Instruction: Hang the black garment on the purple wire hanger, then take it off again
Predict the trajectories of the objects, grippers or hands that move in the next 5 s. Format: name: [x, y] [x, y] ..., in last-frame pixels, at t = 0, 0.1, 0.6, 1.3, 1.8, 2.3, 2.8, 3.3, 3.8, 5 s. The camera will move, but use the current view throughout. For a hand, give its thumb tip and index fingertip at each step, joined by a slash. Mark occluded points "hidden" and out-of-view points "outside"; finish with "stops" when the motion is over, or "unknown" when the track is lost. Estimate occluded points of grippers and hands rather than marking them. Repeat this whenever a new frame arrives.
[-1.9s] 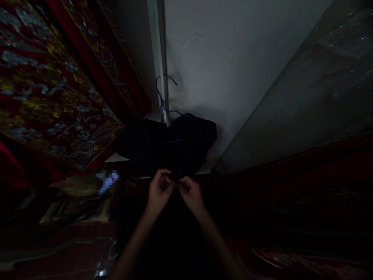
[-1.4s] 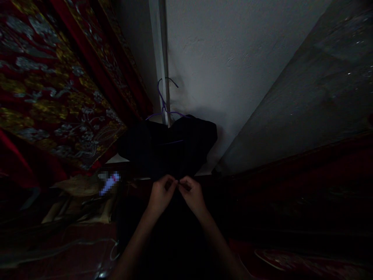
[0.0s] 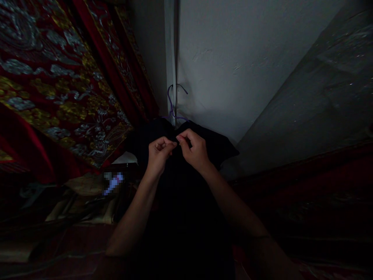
black garment: [180, 176] [180, 176] [180, 175] [191, 167] [186, 174] [164, 190] [162, 207] [185, 208] [176, 192] [182, 176]
left hand: [177, 143]/[173, 148] [176, 142]/[171, 147] [174, 143]/[170, 147] [177, 138]/[168, 135] [169, 126]/[166, 127] [131, 150]/[135, 150] [141, 175]/[139, 172] [170, 199]/[170, 200] [149, 178]/[147, 178] [150, 134]/[149, 128]
right hand: [179, 137]/[179, 142] [177, 135]/[177, 141] [173, 138]/[174, 142] [260, 145]/[254, 146] [219, 161]/[219, 163] [174, 168]/[172, 165] [154, 183]/[146, 184] [183, 167]/[173, 172] [189, 141]/[187, 145] [224, 128]/[221, 130]

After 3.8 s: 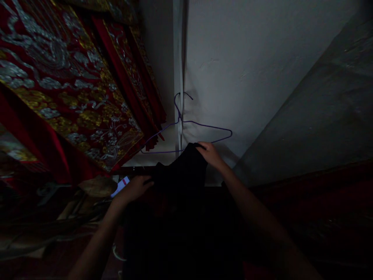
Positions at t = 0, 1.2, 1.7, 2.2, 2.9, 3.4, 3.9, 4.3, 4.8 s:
black garment: [182, 198] [188, 182] [190, 181] [186, 179] [179, 202] [180, 195] [183, 170] [175, 172] [174, 171]
purple wire hanger: [182, 133] [182, 133] [182, 133] [182, 133] [163, 165] [169, 162] [189, 121] [185, 130] [185, 130]
left hand: [155, 183]/[153, 182] [157, 139]/[157, 134] [161, 137]/[162, 128] [145, 139]/[146, 136] [172, 147]/[178, 147] [187, 162]/[190, 136] [139, 154]/[151, 150] [155, 175]/[152, 174] [161, 184]/[148, 179]
right hand: [195, 146]/[194, 150] [231, 134]/[229, 136] unknown

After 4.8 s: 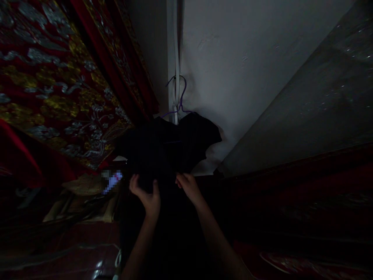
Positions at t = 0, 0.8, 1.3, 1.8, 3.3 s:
black garment: [169, 165] [177, 166] [180, 174] [170, 164] [184, 191]
left hand: [156, 180]/[141, 175] [176, 170]/[176, 172] [178, 131]/[179, 133] [130, 157]/[131, 161] [148, 176]/[143, 177]
right hand: [175, 172]/[176, 183] [184, 123]/[181, 131] [181, 135]/[181, 143] [173, 169]/[173, 176] [204, 140]/[206, 146]

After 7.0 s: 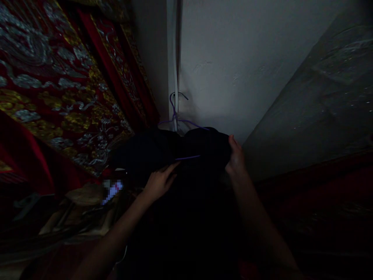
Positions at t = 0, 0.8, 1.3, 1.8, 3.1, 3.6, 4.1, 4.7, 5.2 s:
black garment: [178, 177] [177, 171] [177, 168] [177, 169] [177, 169] [182, 173] [183, 182] stops
left hand: [175, 175]/[180, 163] [181, 188]/[182, 182] [184, 186]/[183, 189] [183, 188]/[183, 190] [183, 188]/[184, 192] [179, 138]/[181, 139] [178, 144]/[180, 148] [174, 144]/[174, 149] [176, 150]/[176, 156]
right hand: [229, 134]/[221, 135] [178, 191]/[178, 188] [185, 190]/[184, 189] [184, 191]/[184, 191] [184, 190]/[182, 191] [180, 185]/[179, 187] [183, 143]/[181, 144] [176, 142]/[176, 144] [175, 135]/[177, 135]

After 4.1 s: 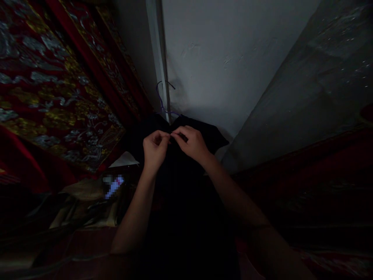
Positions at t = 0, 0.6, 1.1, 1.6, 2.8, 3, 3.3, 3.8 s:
black garment: [176, 171] [176, 172] [176, 169] [178, 168] [163, 197] [161, 201] [164, 205] [184, 193]
left hand: [169, 135]/[171, 139] [165, 135]/[166, 140] [169, 142]/[169, 147] [175, 141]/[176, 145] unknown
right hand: [174, 134]/[172, 135] [167, 133]/[168, 135] [165, 126]/[168, 126] [179, 118]/[180, 126] [179, 162]/[178, 161] [158, 173]/[155, 169] [160, 171]/[160, 166] [186, 146]/[181, 148]

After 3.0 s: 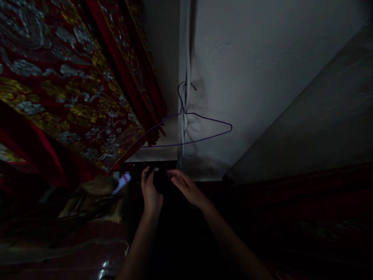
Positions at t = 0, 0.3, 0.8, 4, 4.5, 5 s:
black garment: [174, 208] [180, 216] [199, 204] [182, 198] [176, 200] [186, 167]
purple wire hanger: [184, 126] [184, 126] [184, 126] [155, 150] [173, 163] [192, 112]
left hand: [158, 172]/[155, 168] [176, 179]/[177, 169] [178, 188]/[177, 188] [161, 123]/[169, 129] [197, 157]/[198, 143] [154, 157]/[156, 154]
right hand: [172, 178]/[168, 173] [175, 177]/[175, 171] [207, 154]/[200, 155] [216, 184]/[196, 175] [182, 173]/[187, 144] [209, 140]/[218, 108]

